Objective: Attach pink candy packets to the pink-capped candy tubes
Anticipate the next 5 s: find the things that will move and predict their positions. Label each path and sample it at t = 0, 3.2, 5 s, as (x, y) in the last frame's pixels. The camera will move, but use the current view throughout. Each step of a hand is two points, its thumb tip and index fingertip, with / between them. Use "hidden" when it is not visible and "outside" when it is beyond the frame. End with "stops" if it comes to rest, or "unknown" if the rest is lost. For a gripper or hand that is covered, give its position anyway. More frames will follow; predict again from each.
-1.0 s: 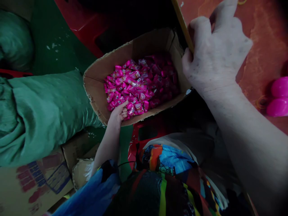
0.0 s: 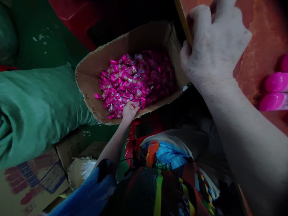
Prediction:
right hand: (195, 44)/(194, 18) (188, 47)/(190, 20) (188, 43)/(189, 19)

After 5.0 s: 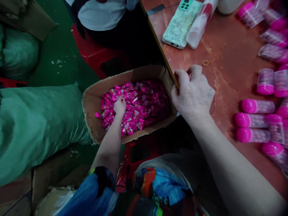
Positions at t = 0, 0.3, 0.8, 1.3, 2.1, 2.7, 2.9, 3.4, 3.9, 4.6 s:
left hand: (126, 101)/(124, 97) (127, 101)/(128, 100) (132, 102)/(133, 102) unknown

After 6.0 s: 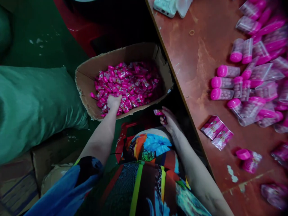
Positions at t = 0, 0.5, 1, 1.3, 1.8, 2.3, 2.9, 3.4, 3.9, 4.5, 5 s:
right hand: (162, 110)/(162, 107) (156, 116)/(155, 114) (158, 115)/(157, 113) (156, 114)/(156, 113) (154, 114)/(154, 114) (164, 81)/(161, 72) (165, 58)/(168, 41) (165, 59)/(168, 42) (165, 62)/(167, 41) (164, 59)/(166, 42) (165, 59)/(168, 44)

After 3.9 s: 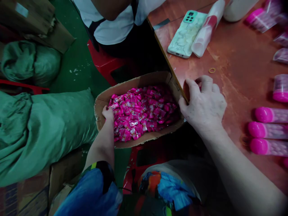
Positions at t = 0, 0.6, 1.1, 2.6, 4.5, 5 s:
right hand: (184, 100)/(186, 80) (183, 99)/(184, 81) (184, 98)/(186, 83) (186, 98)/(188, 83) (187, 99)/(193, 80) (185, 99)/(191, 80)

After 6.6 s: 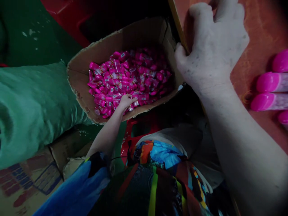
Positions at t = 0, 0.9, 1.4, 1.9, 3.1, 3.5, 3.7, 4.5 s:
left hand: (137, 99)/(134, 98) (127, 101)/(126, 99) (134, 96)/(133, 93) unknown
right hand: (183, 52)/(190, 17) (180, 50)/(186, 18) (181, 49)/(187, 18) (181, 49)/(188, 19) (179, 44)/(183, 17) (179, 44)/(184, 15) (178, 44)/(185, 16) (179, 43)/(183, 17)

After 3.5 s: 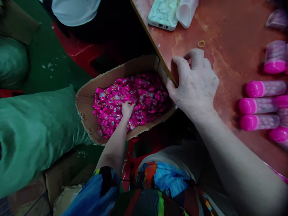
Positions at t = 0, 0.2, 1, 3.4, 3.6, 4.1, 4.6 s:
left hand: (135, 104)/(132, 103) (134, 104)/(132, 103) (127, 107)/(125, 107) (132, 93)/(132, 93) unknown

